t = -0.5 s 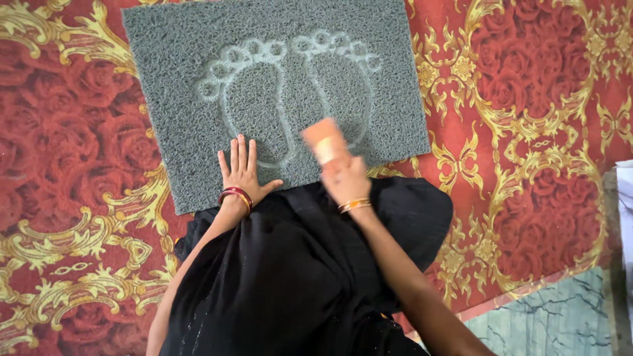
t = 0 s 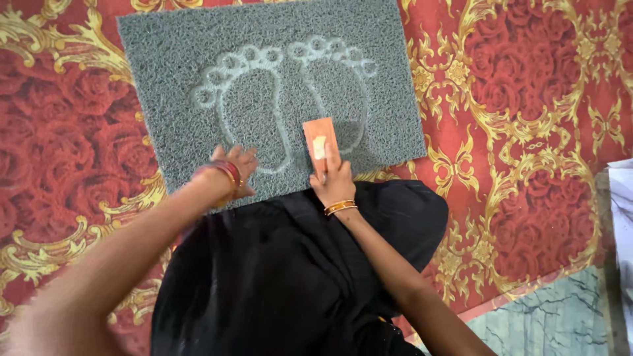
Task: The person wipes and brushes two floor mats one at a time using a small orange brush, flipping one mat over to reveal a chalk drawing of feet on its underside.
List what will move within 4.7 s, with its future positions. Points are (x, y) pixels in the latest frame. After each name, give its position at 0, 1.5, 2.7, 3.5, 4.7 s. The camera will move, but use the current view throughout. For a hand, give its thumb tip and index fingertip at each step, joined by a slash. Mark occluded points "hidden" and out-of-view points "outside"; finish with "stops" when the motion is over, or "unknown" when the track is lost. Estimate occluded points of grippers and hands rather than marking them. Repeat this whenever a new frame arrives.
small orange brush: (321, 146) (387, 117) (315, 139) (309, 131) (347, 121)
left hand: (258, 193)/(257, 154) (299, 152)/(290, 123) (303, 164)/(299, 132) (305, 163)/(299, 131) (308, 174)/(287, 124)
right hand: (314, 179)/(332, 144) (367, 133)/(380, 126) (317, 166)/(330, 142) (310, 163)/(325, 132) (330, 151)/(351, 128)

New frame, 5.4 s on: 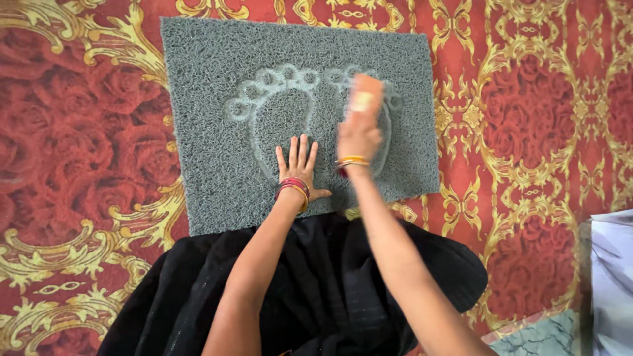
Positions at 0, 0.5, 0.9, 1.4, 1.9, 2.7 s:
small orange brush: (364, 102) (386, 89) (274, 73) (407, 56) (368, 38) (379, 148)
left hand: (329, 196)/(313, 144) (314, 167)/(287, 114) (313, 167)/(294, 124) (325, 176)/(291, 118) (322, 177)/(285, 117) (347, 192)/(322, 138)
right hand: (344, 125)/(359, 113) (367, 110)/(385, 101) (276, 107)/(288, 80) (385, 70)/(403, 60) (358, 65)/(367, 54) (363, 172)/(382, 148)

